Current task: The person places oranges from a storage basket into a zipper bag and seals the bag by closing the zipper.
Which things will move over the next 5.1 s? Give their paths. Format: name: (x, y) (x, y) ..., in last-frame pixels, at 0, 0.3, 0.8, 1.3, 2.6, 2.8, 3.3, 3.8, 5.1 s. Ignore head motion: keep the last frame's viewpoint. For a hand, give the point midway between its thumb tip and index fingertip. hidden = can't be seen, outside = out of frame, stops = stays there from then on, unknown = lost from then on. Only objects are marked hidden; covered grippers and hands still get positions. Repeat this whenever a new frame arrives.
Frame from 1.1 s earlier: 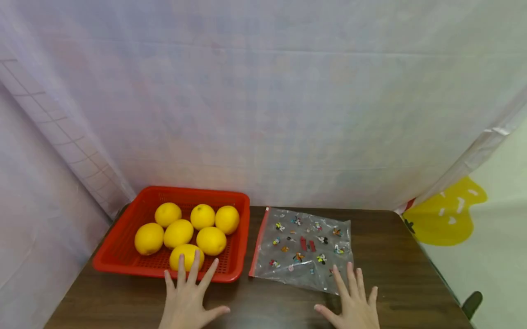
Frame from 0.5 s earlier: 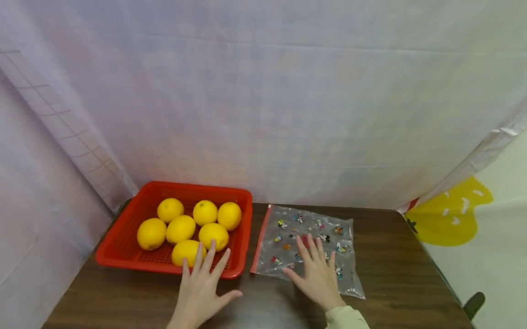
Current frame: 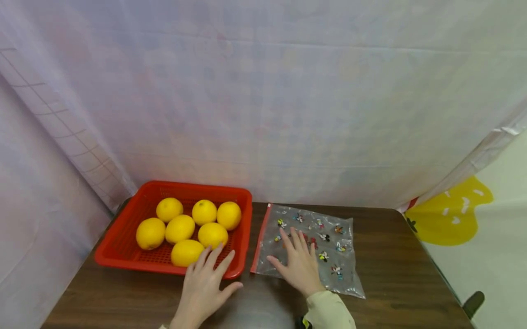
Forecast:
clear zipper bag with red zip and cartoon print: (308, 249) (308, 249) (308, 249) (308, 249) (311, 248) (311, 249) (314, 248) (318, 249) (320, 249)
right hand: (281, 240) (275, 237) (270, 235) (267, 238) (268, 250) (270, 250) (276, 248) (282, 249) (298, 248)

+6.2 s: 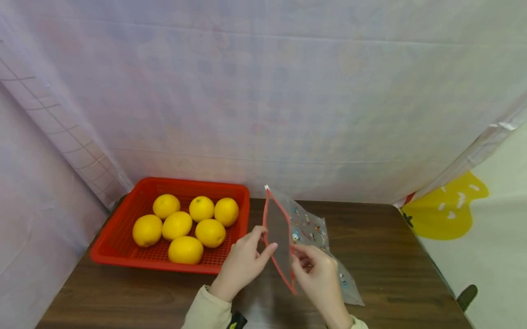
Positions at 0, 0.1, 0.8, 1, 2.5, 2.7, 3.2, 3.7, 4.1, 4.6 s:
clear zipper bag with red zip and cartoon print: (308, 243) (308, 244) (304, 248) (305, 246) (298, 253) stops
left hand: (280, 237) (279, 239) (268, 239) (266, 238) (253, 232) (233, 232) (208, 236) (206, 239) (206, 240) (208, 244)
right hand: (300, 250) (300, 251) (328, 236) (335, 231) (319, 241) stops

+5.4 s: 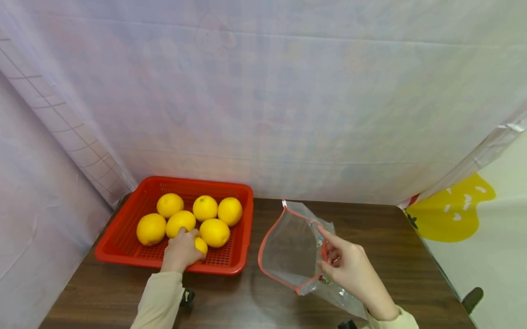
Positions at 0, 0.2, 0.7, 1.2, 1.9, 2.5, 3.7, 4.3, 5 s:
orange: (192, 249) (193, 248) (194, 247) (195, 240) (212, 234) (243, 240) (274, 247) stops
left hand: (211, 242) (212, 242) (212, 241) (212, 233) (228, 227) (258, 232) (289, 240) stops

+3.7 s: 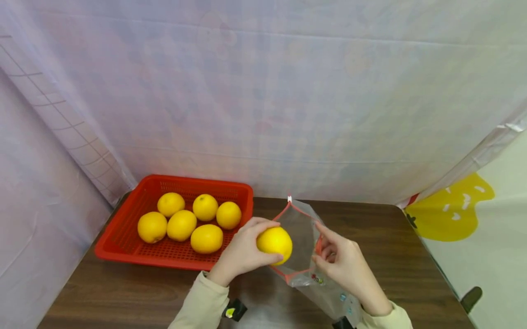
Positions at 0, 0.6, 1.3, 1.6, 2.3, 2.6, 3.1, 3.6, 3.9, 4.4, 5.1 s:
orange: (274, 245) (275, 246) (275, 245) (281, 249) (329, 251) (329, 245) stops
left hand: (289, 238) (290, 240) (290, 239) (291, 239) (267, 227) (247, 224) (225, 222) (223, 225) (224, 227) (226, 231) (227, 234)
right hand: (320, 238) (319, 237) (318, 235) (318, 232) (324, 224) (328, 226) (335, 234) stops

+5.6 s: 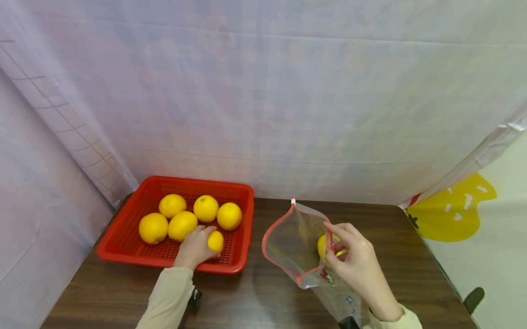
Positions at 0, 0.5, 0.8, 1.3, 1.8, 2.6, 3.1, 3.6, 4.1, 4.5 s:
orange: (209, 242) (209, 242) (209, 241) (211, 238) (211, 230) (239, 223) (269, 234) (273, 243) (276, 247) (310, 276)
left hand: (227, 238) (226, 239) (226, 238) (226, 233) (227, 227) (253, 219) (280, 229) (286, 238) (290, 241) (285, 233)

